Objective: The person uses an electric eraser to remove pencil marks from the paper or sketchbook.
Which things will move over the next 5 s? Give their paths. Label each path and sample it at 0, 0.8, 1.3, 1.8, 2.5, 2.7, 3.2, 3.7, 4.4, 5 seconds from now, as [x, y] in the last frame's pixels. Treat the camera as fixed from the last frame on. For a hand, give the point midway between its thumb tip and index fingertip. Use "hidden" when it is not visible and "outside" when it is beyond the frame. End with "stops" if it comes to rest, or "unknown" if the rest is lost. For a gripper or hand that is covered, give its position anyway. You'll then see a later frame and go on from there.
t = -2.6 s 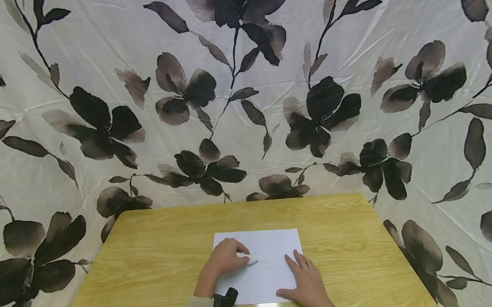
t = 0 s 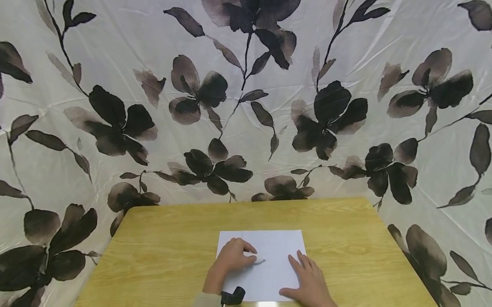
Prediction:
left hand: [248, 254] [250, 253] [251, 253] [252, 252] [252, 252] [253, 252] [253, 252] [253, 252] [256, 252] [258, 252]

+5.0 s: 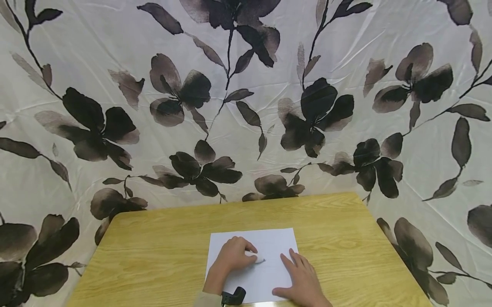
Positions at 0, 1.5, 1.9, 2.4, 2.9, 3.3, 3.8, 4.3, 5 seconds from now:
white electric eraser: [253, 254] [253, 253] [255, 254] [257, 254] [261, 254] [263, 254] [263, 254] [244, 256] [210, 269]
left hand: [249, 253] [250, 253] [252, 253] [254, 253] [256, 253] [257, 252] [259, 253] [241, 255] [208, 267]

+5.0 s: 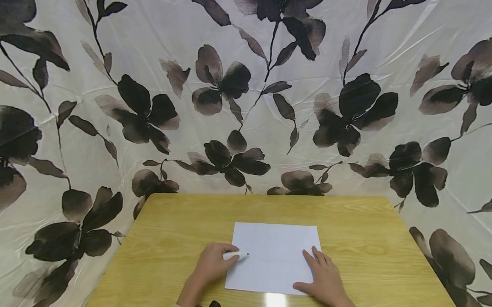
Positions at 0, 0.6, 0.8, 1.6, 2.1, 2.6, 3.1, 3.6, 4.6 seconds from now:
white electric eraser: [234, 254] [247, 257] [248, 256] [249, 256] [252, 256] [252, 256] [254, 255] stops
left hand: [233, 252] [244, 255] [245, 254] [246, 253] [248, 253] [248, 253] [250, 253] [251, 253] [253, 252]

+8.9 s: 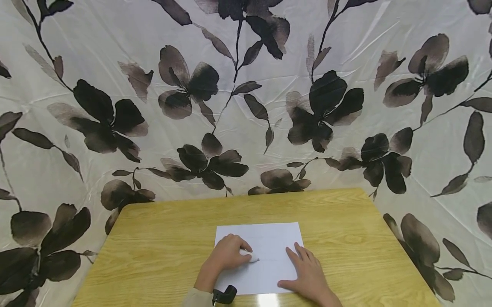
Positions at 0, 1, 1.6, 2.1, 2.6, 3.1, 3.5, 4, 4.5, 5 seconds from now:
white electric eraser: [248, 253] [250, 253] [248, 252] [250, 253] [250, 252] [239, 255] [250, 253] [257, 252] stops
left hand: [244, 253] [247, 253] [245, 252] [246, 251] [245, 251] [236, 254] [246, 253] [252, 251] stops

